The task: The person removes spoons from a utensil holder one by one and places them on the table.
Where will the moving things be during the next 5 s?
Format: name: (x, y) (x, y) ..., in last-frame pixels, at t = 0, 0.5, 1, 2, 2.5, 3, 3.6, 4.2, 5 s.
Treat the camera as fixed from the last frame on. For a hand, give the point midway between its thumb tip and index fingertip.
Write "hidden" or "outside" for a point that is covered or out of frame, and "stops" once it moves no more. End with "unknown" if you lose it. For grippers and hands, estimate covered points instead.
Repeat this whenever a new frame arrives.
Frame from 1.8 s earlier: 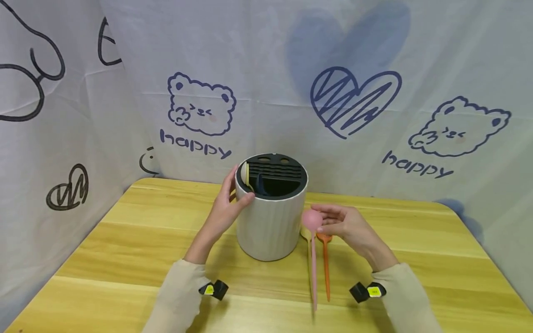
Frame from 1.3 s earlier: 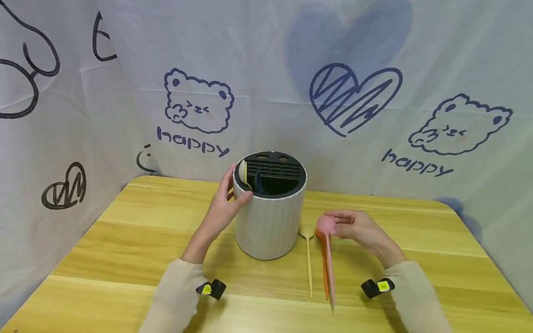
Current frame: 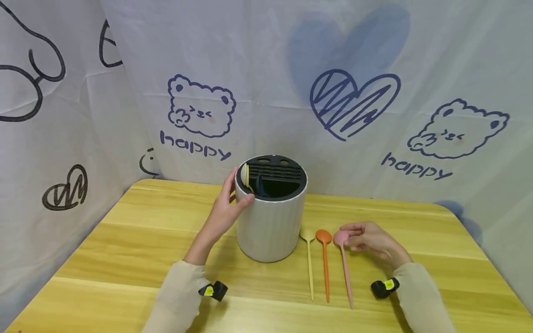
right hand: (337, 232) (336, 234) (336, 232) (336, 228) (338, 213) (327, 202) (282, 182) (262, 181) (261, 184)

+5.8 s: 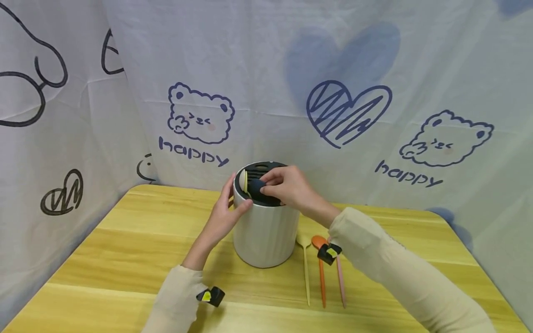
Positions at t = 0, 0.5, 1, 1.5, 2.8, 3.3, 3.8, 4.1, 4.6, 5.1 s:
dark blue spoon: (257, 188) (262, 183) (270, 174) (280, 163) (302, 182) (308, 217) (310, 242) (315, 250) (332, 254) (355, 258)
right hand: (259, 187) (263, 181) (273, 168) (286, 149) (306, 155) (308, 187) (307, 210) (312, 217) (326, 221) (346, 227)

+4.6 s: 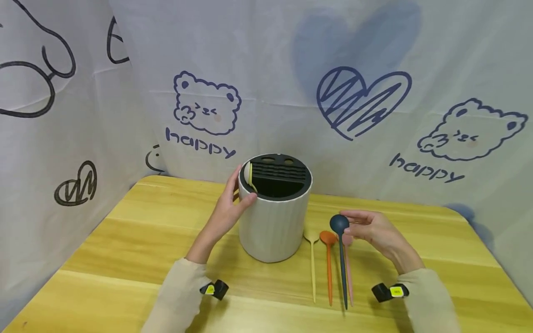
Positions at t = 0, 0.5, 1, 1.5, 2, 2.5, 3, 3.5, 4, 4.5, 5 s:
dark blue spoon: (341, 253) (366, 252) (373, 257) (370, 264) (364, 274) (367, 264) (360, 282) stops
right hand: (336, 217) (356, 223) (360, 230) (356, 233) (355, 237) (356, 236) (356, 231) (355, 210) (307, 188) (265, 171) (252, 172)

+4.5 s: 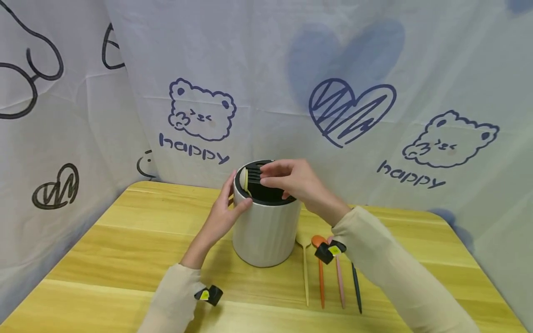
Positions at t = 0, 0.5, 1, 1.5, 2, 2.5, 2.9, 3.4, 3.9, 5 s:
yellow spoon: (247, 179) (247, 179) (247, 179) (251, 178) (253, 171) (261, 168) (268, 159) (276, 157) (298, 144) (326, 185)
right hand: (260, 175) (248, 176) (246, 181) (250, 179) (256, 168) (264, 156) (272, 145) (282, 143) (304, 125) (329, 164)

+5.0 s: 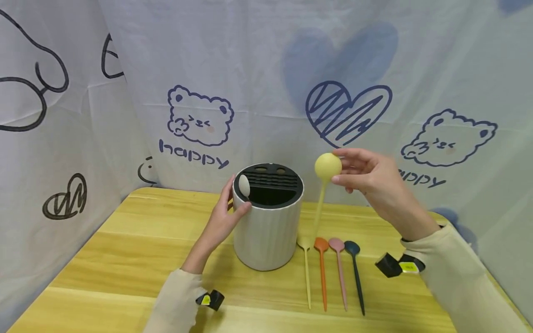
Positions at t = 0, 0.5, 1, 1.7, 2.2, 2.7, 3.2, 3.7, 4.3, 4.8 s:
yellow spoon: (323, 188) (330, 216) (339, 241) (350, 255) (365, 262) (372, 267) (373, 267) (372, 270) stops
right hand: (325, 167) (325, 191) (333, 211) (344, 224) (357, 231) (363, 238) stops

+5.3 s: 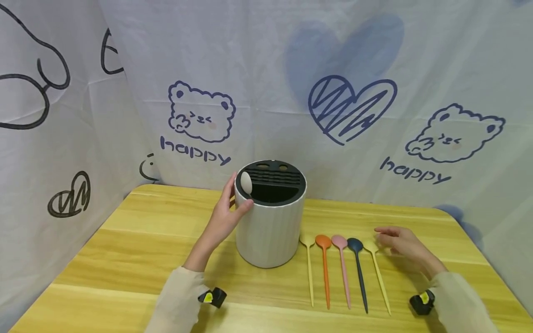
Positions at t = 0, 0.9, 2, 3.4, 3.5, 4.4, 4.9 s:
white spoon: (246, 183) (246, 183) (246, 183) (246, 180) (246, 180) (265, 166) (273, 162)
right hand: (368, 229) (327, 191) (275, 166) (249, 178) (250, 176) (268, 153) (277, 150)

